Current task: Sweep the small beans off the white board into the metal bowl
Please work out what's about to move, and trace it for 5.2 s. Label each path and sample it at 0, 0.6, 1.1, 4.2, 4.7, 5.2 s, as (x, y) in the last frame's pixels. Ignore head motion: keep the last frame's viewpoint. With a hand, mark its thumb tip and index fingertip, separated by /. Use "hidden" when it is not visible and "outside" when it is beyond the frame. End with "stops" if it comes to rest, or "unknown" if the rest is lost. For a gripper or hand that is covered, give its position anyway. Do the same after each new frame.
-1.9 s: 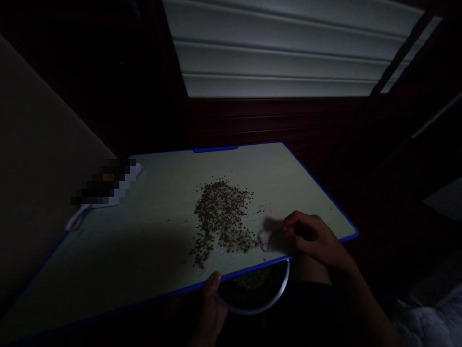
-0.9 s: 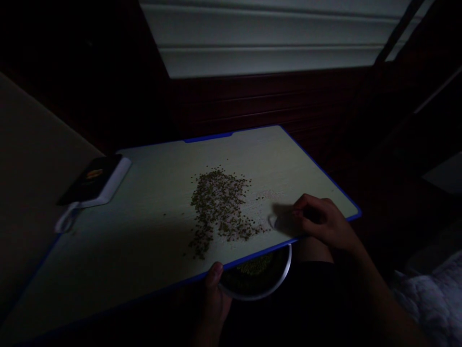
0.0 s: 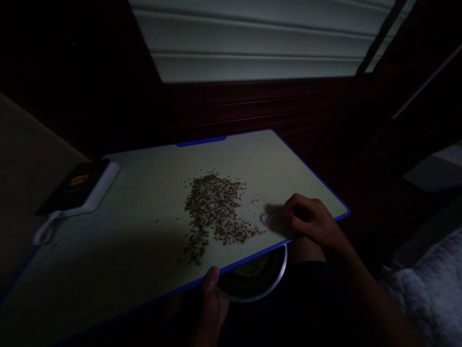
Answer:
clear plastic spoon: (271, 216) (271, 221) (270, 216) (264, 217) (263, 219) (262, 219)
right hand: (286, 219)/(287, 218) (287, 222)/(288, 221) (286, 220)/(286, 219) (281, 219)/(282, 218) (280, 223)/(279, 221) (278, 222)/(274, 219)

